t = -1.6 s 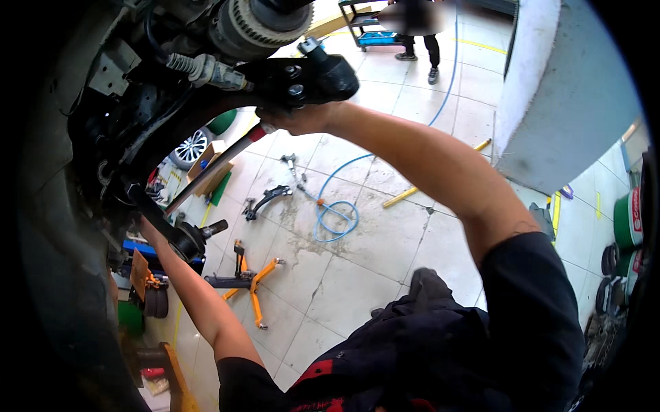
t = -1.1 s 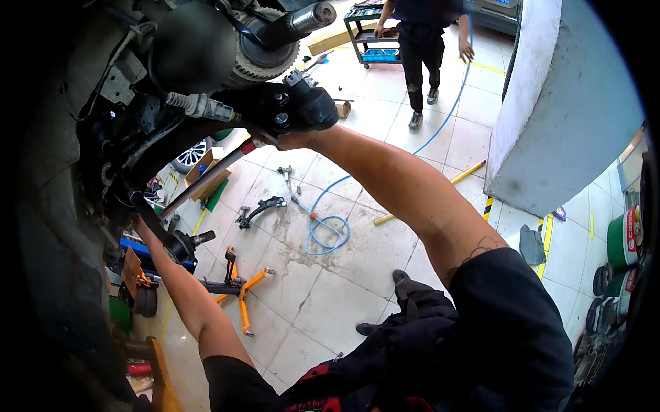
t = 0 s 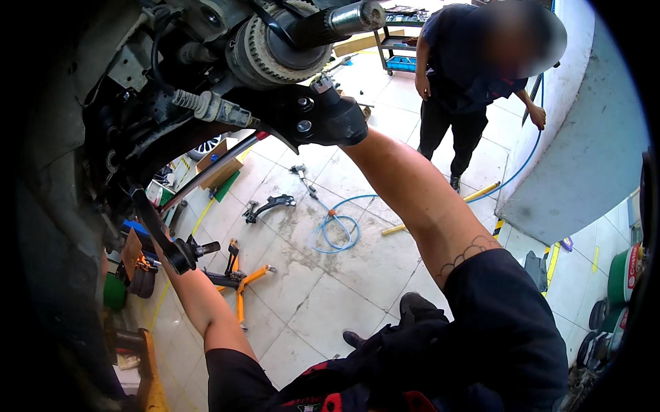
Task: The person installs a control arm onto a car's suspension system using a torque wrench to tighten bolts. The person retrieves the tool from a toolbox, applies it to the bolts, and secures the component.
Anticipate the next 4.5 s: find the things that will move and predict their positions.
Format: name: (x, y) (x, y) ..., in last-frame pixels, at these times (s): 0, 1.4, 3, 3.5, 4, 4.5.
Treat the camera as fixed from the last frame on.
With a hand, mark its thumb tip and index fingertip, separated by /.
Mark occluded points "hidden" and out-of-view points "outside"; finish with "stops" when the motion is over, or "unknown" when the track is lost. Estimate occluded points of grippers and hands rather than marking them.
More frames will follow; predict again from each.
long torque wrench with red handle: (222, 163) (381, 330) (441, 392) (453, 389) (471, 383) (474, 379)
left hand: (135, 208)/(141, 209) (325, 350)/(323, 356) (388, 402)/(387, 404) (397, 404)/(398, 406) (419, 407)/(418, 408) (418, 400)/(420, 399)

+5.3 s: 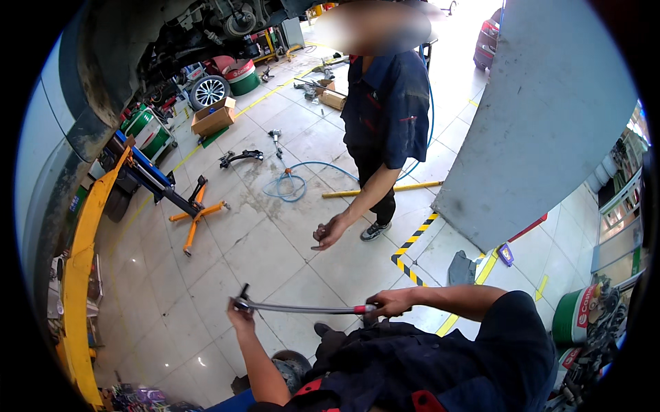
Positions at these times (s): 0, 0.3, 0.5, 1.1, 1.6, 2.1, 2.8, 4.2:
long torque wrench with red handle: (315, 310) (271, 308) (256, 300) (262, 324) (238, 332) (203, 355) (206, 362) (232, 311)
black-handled ratchet with chrome socket: hidden hidden hidden hidden hidden (58, 301) (142, 322) (392, 198)
left hand: (231, 300)/(239, 294) (218, 291)/(230, 278) (204, 281)/(218, 277) (212, 307)/(224, 303) (203, 329)/(214, 324) (179, 359)/(188, 355) (175, 363)/(181, 360) (198, 300)/(206, 303)
right hand: (370, 318)/(373, 316) (320, 316)/(326, 333) (306, 311)/(311, 337) (310, 341)/(321, 348) (286, 341)/(299, 344) (158, 345)/(151, 330) (146, 320)/(150, 317) (407, 187)/(398, 193)

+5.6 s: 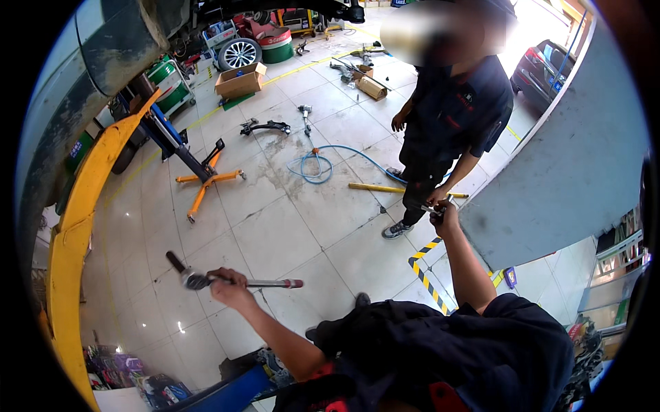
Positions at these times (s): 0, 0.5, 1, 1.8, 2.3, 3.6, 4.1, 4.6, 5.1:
long torque wrench with red handle: (245, 283) (252, 287) (258, 281) (268, 286) (252, 298) (182, 341) (218, 309) (266, 278) (273, 270)
black-handled ratchet with chrome socket: (434, 210) (435, 215) (430, 221) (433, 222) (355, 255) (45, 289) hidden hidden hidden
left hand: (211, 277)/(226, 276) (221, 253)/(233, 263) (215, 246)/(231, 260) (212, 254)/(232, 264) (215, 277)/(231, 282) (154, 320)/(171, 321) (161, 284)/(176, 284) (216, 245)/(225, 231) (220, 237)/(236, 219)
right hand: (438, 203)/(438, 206) (442, 207)/(441, 211) (436, 206)/(432, 212) (433, 213)/(430, 220) (348, 250)/(352, 257) (42, 283)/(41, 282) (287, 329)/(294, 333) (336, 334)/(329, 324) (333, 285)/(322, 317)

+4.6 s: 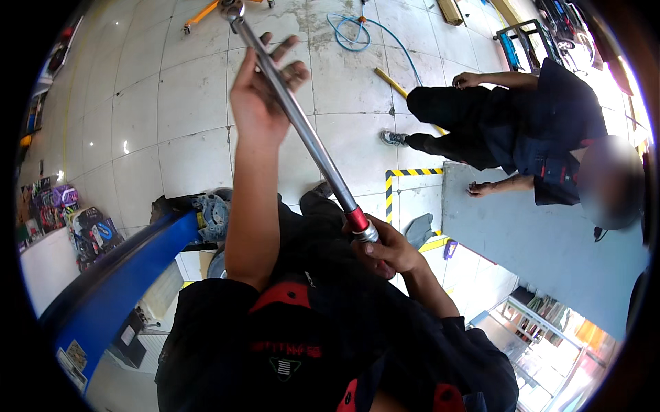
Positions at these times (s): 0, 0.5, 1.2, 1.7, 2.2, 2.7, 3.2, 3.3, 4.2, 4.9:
long torque wrench with red handle: (307, 134) (343, 133) (308, 75) (284, 68) (274, 54) (286, 49) (361, 50) (364, 68) outside outside
left hand: (249, 53)/(275, 39) (277, 41)/(322, 29) outside outside outside outside outside outside unknown
right hand: (361, 248)/(345, 226) (407, 193)/(364, 225) (341, 188)/(345, 164) (313, 172)/(326, 162) (339, 141)/(285, 173) (308, 159)/(310, 147) (405, 143)/(413, 140) (417, 145)/(424, 142) outside outside

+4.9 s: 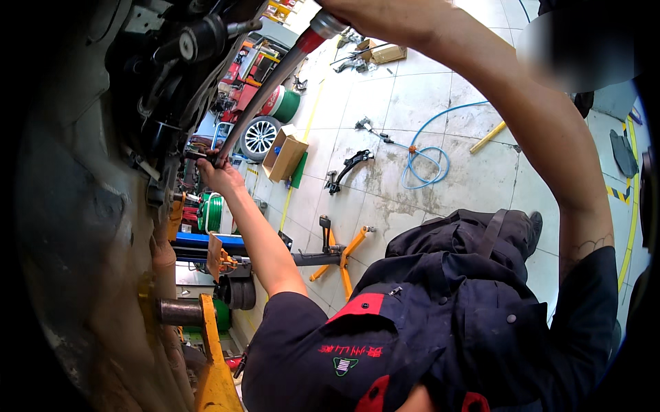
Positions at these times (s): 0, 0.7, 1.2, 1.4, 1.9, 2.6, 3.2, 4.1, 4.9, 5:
long torque wrench with red handle: (270, 85) (260, 100) (256, 117) (276, 99) (271, 97) (278, 84) (283, 83) (281, 67) (276, 82) (290, 101)
left hand: (197, 161)/(204, 151) (193, 165)/(197, 159) (195, 180)/(200, 175) (195, 172)/(205, 167) (191, 170)/(204, 167) (188, 174)/(199, 168) (198, 160)/(202, 156) (206, 128)/(213, 126) (210, 119)/(216, 118) (209, 123)/(213, 123)
right hand: (339, 7)/(343, 7) (319, 18)/(323, 11) (321, 24)/(301, 15) (320, 33)/(300, 29) (319, 24)/(287, 36) (321, 15)/(289, 28) (338, 16)/(308, 24) (344, 9)/(328, 9) (338, 22)/(341, 11) (336, 59)/(341, 47)

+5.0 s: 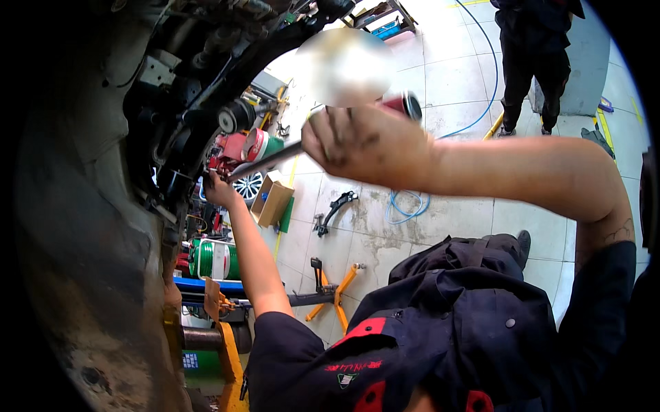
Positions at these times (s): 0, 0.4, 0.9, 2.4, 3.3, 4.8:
long torque wrench with red handle: (289, 152) (291, 130) (299, 126) (262, 136) (312, 126) (291, 110)
left hand: (211, 169)/(215, 169) (203, 177)/(215, 174) (206, 176)/(217, 172) (211, 184)/(221, 184) (212, 174)/(214, 172) (209, 175)/(214, 173)
right hand: (331, 126)/(335, 117) (347, 94)/(319, 88) (347, 94)/(314, 99) (315, 52)/(312, 49) (362, 85)/(346, 74) (339, 50)/(325, 47)

